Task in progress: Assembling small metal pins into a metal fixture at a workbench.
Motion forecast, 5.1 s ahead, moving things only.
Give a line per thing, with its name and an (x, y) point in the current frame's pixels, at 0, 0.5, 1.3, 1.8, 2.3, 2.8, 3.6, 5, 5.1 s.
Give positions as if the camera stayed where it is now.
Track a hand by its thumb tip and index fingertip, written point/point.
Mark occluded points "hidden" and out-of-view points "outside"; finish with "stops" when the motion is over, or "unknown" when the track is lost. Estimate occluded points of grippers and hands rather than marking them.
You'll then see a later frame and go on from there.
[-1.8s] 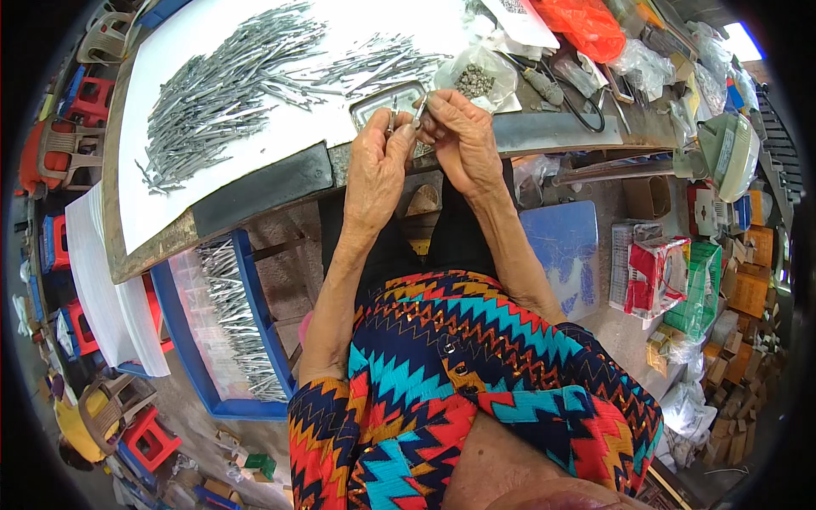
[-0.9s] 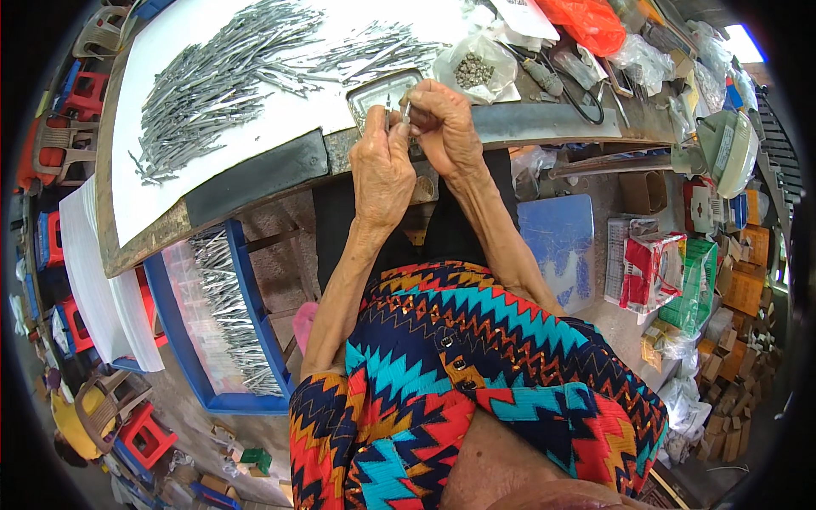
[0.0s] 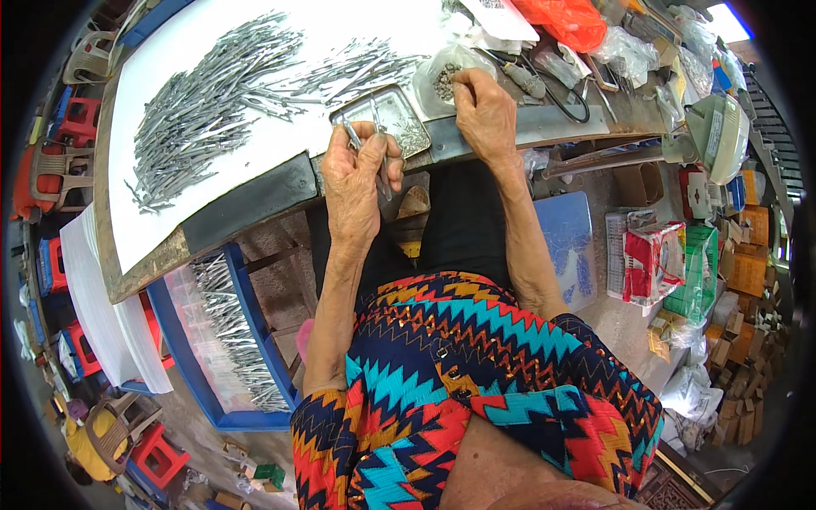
bunch of slim metal rods: (367, 138) (362, 142) (337, 146) (336, 150) (327, 156) (330, 150) (353, 138) (361, 139) (363, 138)
left hand: (381, 133)/(376, 130) (376, 140)/(378, 133) (350, 145)/(354, 140) (350, 145)/(352, 139) (339, 152)/(344, 144) (342, 145)/(346, 140) (367, 138)/(369, 132) (381, 142)/(368, 123) (381, 142)/(369, 124)
right hand: (462, 87)/(457, 81) (446, 88)/(450, 84) (444, 83)/(450, 81) (414, 113)/(410, 105) (395, 124)/(392, 118) (390, 113)/(395, 107) (379, 119)/(381, 114) (377, 124)/(379, 129) (380, 124)/(382, 130)

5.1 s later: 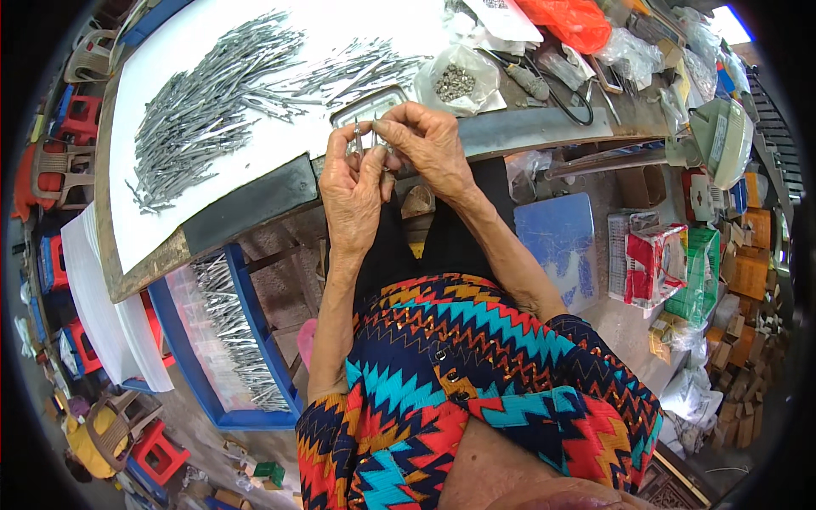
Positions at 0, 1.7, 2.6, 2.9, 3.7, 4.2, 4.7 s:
left hand: (383, 145)/(371, 125) (363, 148)/(360, 133) (365, 151)/(370, 138) (364, 146)/(365, 135) (367, 139)/(364, 127) (371, 147)/(372, 133) (364, 148)/(361, 133)
right hand: (382, 126)/(384, 132) (378, 131)/(376, 117) (384, 132)/(380, 103) (376, 129)/(377, 100) (376, 127)/(373, 114) (386, 114)/(376, 106) (378, 130)/(378, 114)

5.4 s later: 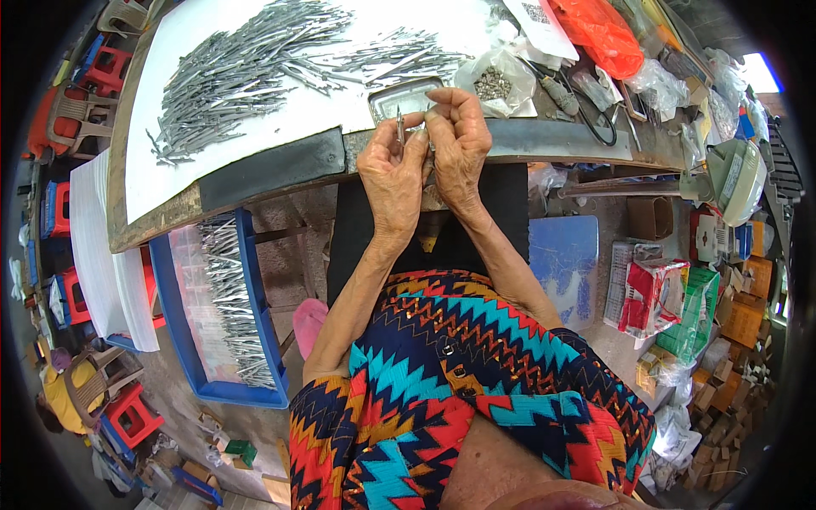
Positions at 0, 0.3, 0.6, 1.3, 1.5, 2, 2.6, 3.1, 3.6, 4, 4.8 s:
bunch of slim metal rods: hidden hidden hidden hidden hidden (397, 41) (353, 84) (371, 124) (386, 129) (389, 132) (398, 134)
left hand: (425, 132)/(428, 121) (429, 130)/(429, 119) (428, 129)/(428, 121) (409, 59)/(392, 48) (410, 62)/(396, 55) (403, 51)/(387, 49) (380, 89)/(370, 77) (396, 129)/(390, 122) (409, 137)/(401, 132) (411, 141)/(404, 139) (410, 142)/(398, 142)
right hand: (433, 116)/(431, 95) (435, 109)/(429, 97) (438, 104)/(430, 92) (439, 117)/(439, 105) (441, 124)/(441, 111) (437, 125)/(438, 119) (431, 124)/(439, 114) (429, 110)/(434, 112) (426, 114)/(434, 109) (422, 114)/(428, 106) (421, 116)/(425, 106)

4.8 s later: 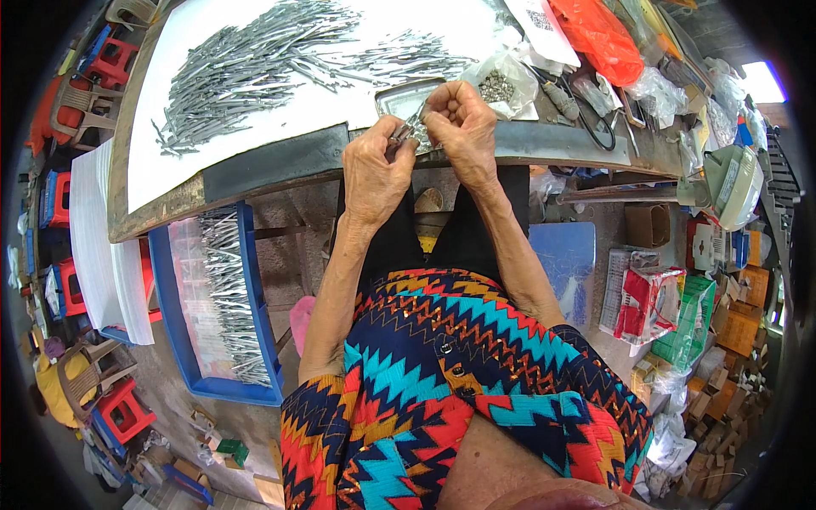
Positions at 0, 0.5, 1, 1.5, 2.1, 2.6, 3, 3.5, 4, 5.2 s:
bunch of slim metal rods: (403, 131) (394, 126) (397, 128) (393, 128) stops
left hand: (415, 140)/(403, 139) (415, 135)/(408, 127) (411, 136)/(409, 122) (410, 132)/(410, 124) (409, 129)/(410, 115) (404, 131)/(404, 115) (405, 131)/(406, 119) (410, 127)/(410, 115) stops
right hand: (426, 115)/(431, 106) (421, 112)/(423, 88) (449, 111)/(455, 94) (490, 93)/(490, 90) (495, 94)/(495, 91) (418, 121)/(420, 107) (419, 120)/(424, 103) (420, 116)/(424, 91) (423, 107)/(422, 94) (422, 117)/(429, 98)

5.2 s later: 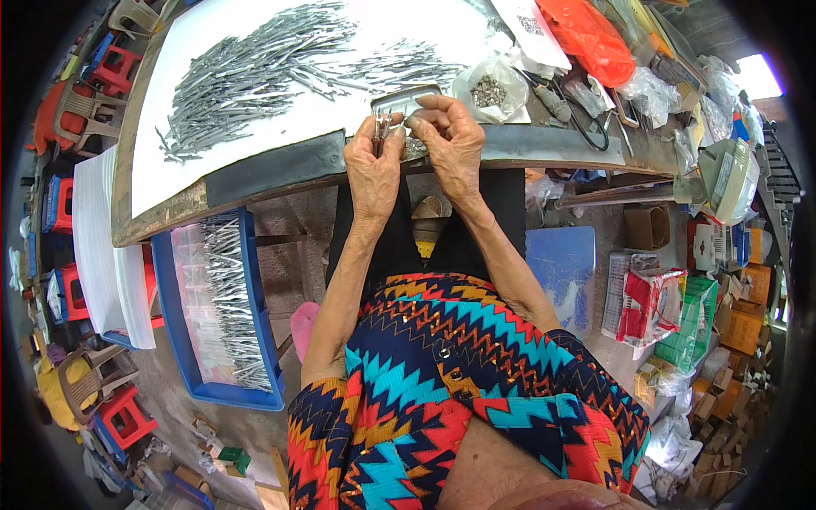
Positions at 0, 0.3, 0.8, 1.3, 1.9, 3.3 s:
right hand: (415, 123)/(422, 104) (415, 122)/(424, 107) (424, 128)/(424, 109) (425, 120)/(425, 108) (429, 105)/(425, 102) (425, 121)/(427, 127)

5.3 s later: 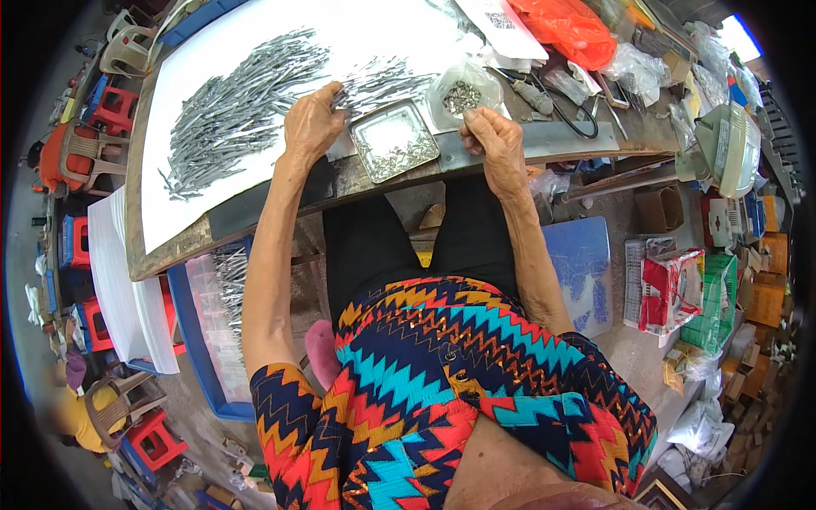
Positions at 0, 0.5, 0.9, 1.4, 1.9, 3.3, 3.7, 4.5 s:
bunch of slim metal rods: hidden hidden hidden hidden (329, 96) (342, 168) (360, 164) (367, 160)
left hand: (344, 114)/(341, 93) (344, 115)/(335, 100) (343, 115)/(332, 106) (341, 111)/(330, 106) (342, 106)/(338, 105) (365, 165)/(359, 153) (383, 163)/(375, 151) (390, 171)/(383, 161)
right hand: (469, 114)/(462, 132) (476, 103)/(473, 108) (474, 106)/(469, 104) (466, 108)/(464, 106) (416, 132)/(416, 128) (400, 132)/(404, 129) (399, 131)/(396, 127) (397, 139)/(398, 131)

